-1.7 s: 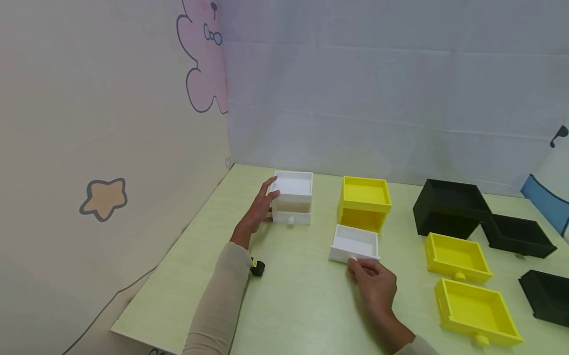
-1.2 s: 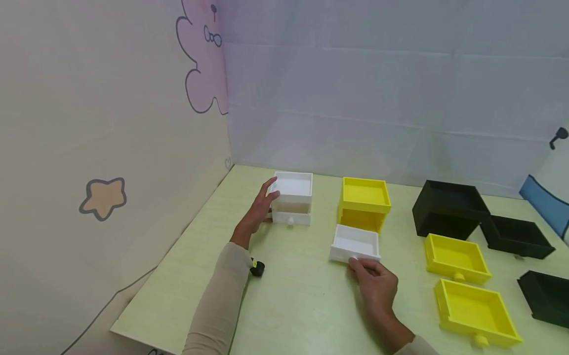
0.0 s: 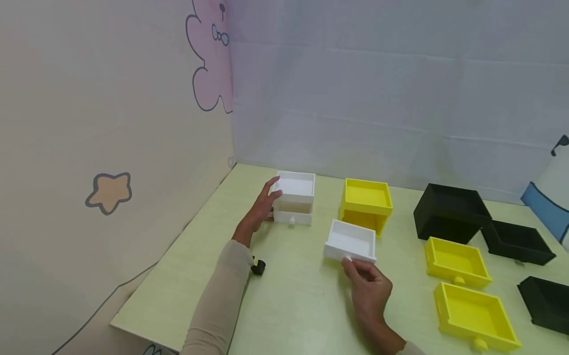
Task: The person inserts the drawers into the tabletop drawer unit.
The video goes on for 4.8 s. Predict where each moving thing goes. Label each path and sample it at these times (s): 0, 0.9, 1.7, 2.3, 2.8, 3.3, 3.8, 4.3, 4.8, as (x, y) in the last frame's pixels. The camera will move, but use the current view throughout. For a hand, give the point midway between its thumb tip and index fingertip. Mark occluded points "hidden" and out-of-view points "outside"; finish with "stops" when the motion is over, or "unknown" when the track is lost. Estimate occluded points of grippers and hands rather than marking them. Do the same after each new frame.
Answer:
white drawer with knob: (350, 243) (327, 238) (319, 234) (316, 233) (311, 230) (307, 226) (305, 223) (301, 221) (300, 221)
right hand: (346, 260) (324, 257) (315, 254) (313, 253) (307, 249) (303, 244) (300, 241) stops

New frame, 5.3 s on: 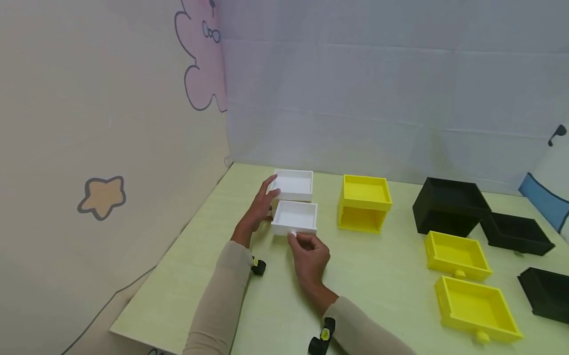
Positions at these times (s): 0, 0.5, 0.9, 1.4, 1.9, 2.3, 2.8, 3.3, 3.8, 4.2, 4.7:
right hand: (290, 236) (288, 235) (285, 233) (285, 232) (284, 229) (284, 228) (285, 226) (286, 224) (285, 222) stops

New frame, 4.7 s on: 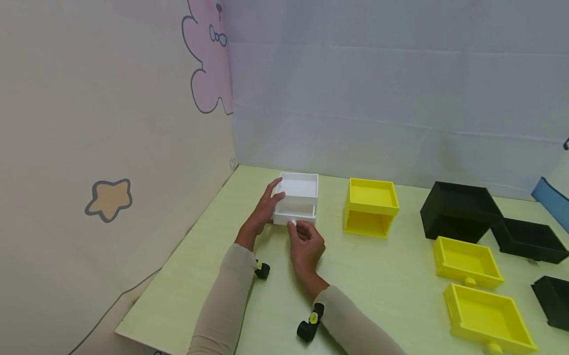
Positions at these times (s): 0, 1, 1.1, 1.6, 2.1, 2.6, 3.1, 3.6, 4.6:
right hand: (290, 222) (291, 219) (291, 218) (292, 216) (292, 212) (293, 210) (293, 211) (304, 216) (377, 234)

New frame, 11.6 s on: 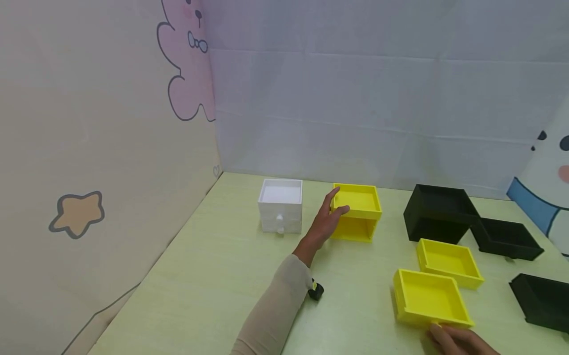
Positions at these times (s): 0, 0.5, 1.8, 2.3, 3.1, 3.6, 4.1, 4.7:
yellow drawer with knob: (431, 299) (410, 286) (381, 261) (371, 257) (358, 246) (355, 244) stops
right hand: (439, 332) (416, 312) (383, 283) (372, 278) (358, 264) (355, 261) stops

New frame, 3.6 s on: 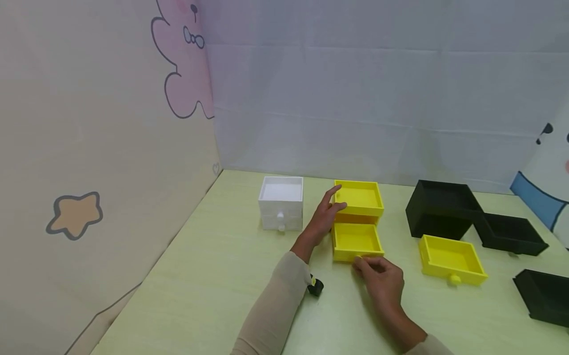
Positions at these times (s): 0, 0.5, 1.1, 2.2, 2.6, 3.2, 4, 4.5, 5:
yellow drawer with knob: (357, 242) (357, 239) (356, 239) (355, 233) stops
right hand: (357, 258) (357, 256) (356, 256) (354, 251) (353, 249) (353, 247) (354, 243) (353, 242) (353, 239)

